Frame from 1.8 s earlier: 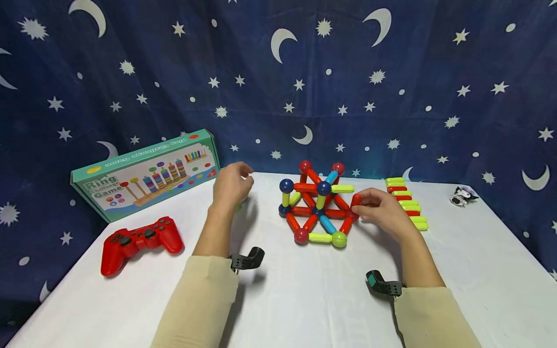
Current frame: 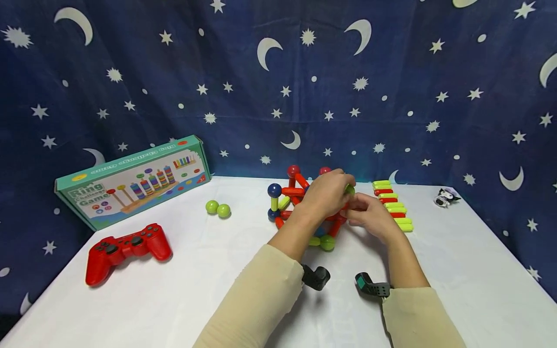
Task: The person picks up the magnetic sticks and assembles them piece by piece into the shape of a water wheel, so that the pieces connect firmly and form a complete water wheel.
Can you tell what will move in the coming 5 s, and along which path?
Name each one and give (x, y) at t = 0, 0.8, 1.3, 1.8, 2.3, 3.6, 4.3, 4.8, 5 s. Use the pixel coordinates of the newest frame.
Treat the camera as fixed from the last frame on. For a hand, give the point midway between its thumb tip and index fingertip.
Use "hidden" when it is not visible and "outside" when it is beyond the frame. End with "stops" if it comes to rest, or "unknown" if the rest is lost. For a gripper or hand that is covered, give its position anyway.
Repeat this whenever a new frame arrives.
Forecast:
green magnetic ball: (349, 190) (347, 194) (348, 194) (348, 194) (347, 195) (337, 210) (312, 211) (289, 207) (285, 205)
left hand: (357, 191) (344, 193) (342, 192) (318, 172) (287, 192) (280, 206) (284, 203) (274, 205) (266, 203)
right hand: (344, 207) (344, 209) (344, 208) (343, 210) (343, 209) (345, 202) (345, 210) (341, 226) (348, 214)

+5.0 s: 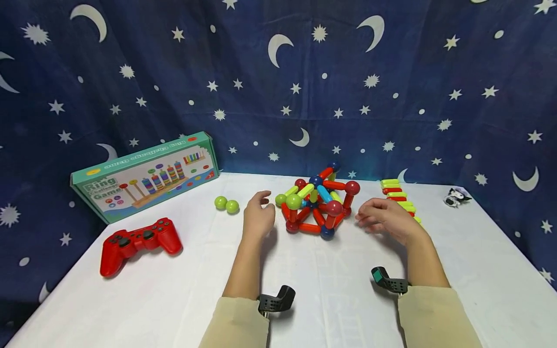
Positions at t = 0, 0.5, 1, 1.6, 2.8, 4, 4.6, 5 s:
green magnetic ball: (293, 202) (287, 195) (282, 181) stops
yellow-green magnetic stick: (415, 227) (415, 227) (415, 227) (415, 227) (373, 197) (289, 187) (292, 193) (292, 193)
right hand: (357, 213) (357, 209) (349, 229) (401, 212) (372, 196) (291, 189) (325, 173) (400, 206)

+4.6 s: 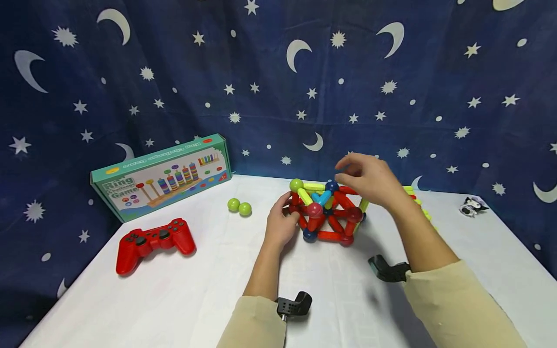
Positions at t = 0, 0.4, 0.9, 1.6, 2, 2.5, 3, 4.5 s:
yellow-green magnetic stick: (427, 229) (427, 229) (423, 230) (390, 204) (338, 204) (335, 212) stops
right hand: (340, 177) (415, 213) (428, 234) (389, 207) (338, 206) (332, 217) (347, 212) (415, 216)

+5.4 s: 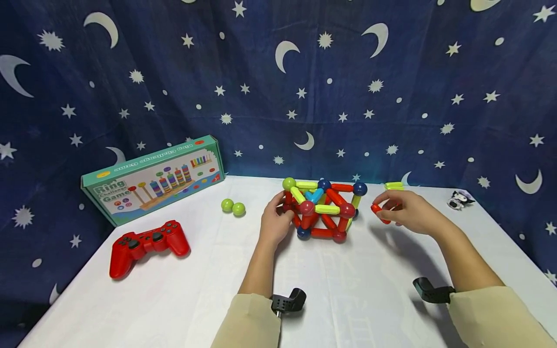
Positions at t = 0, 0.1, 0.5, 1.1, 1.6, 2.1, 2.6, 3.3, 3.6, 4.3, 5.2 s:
magnetic stick and ball wheel: (323, 209) (323, 209) (323, 209) (323, 209) (323, 209) (323, 209) (323, 209) (324, 208) (325, 208) (323, 209) (322, 196)
yellow-green magnetic stick: (298, 196) (298, 196) (298, 196) (298, 196) (298, 196) (298, 196) (298, 196) (297, 195) (298, 196) (295, 199) (291, 208)
yellow-green magnetic stick: (327, 210) (327, 210) (327, 210) (327, 210) (327, 210) (327, 210) (327, 210) (326, 209) (327, 210) (325, 213) (321, 227)
red magnetic stick: (380, 214) (372, 208) (358, 200) (355, 202) (352, 201) (354, 199) (354, 199) (354, 199) (354, 199) (352, 201) (350, 211)
left hand: (289, 202) (289, 202) (289, 202) (289, 202) (289, 202) (289, 201) (280, 190) (292, 177) (299, 183) (297, 186) (293, 166)
right hand: (377, 212) (368, 204) (356, 194) (356, 190) (355, 192) (367, 181) (366, 180) (361, 177) (358, 177) (352, 179) (349, 168)

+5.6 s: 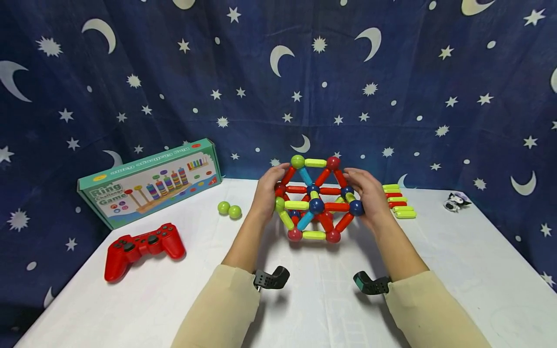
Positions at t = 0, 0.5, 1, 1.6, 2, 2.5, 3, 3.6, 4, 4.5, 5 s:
green magnetic ball: (279, 204) (278, 212) (279, 219) stops
red magnetic stick: (345, 222) (344, 228) (343, 234) stops
yellow-green magnetic stick: (406, 215) (406, 215) (406, 215) (406, 215) (404, 215) (406, 225) (376, 197) (308, 207) stops
left hand: (288, 168) (283, 174) (283, 182) (282, 187) stops
right hand: (350, 171) (353, 178) (352, 184) (400, 198) (412, 217) (412, 228) (378, 200) (310, 209) (313, 205) (380, 189) (409, 211)

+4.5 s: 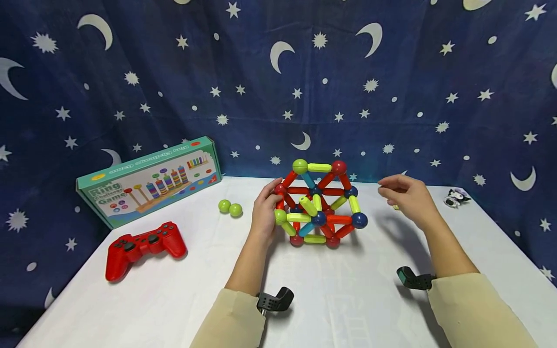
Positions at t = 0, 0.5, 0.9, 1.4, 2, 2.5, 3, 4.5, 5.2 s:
yellow-green magnetic stick: (402, 207) (402, 207) (400, 215) (387, 200) (339, 200) (330, 207) stops
green magnetic ball: (236, 210) (236, 210) (236, 210) (236, 210) (236, 210) (236, 210) (236, 210) (237, 209) (265, 179)
left hand: (281, 187) (283, 187) (282, 188) (283, 187) (283, 187) (283, 188) (282, 188) (236, 204) (268, 177)
right hand: (381, 186) (410, 207) (404, 220) (385, 191) (343, 194) (333, 205) stops

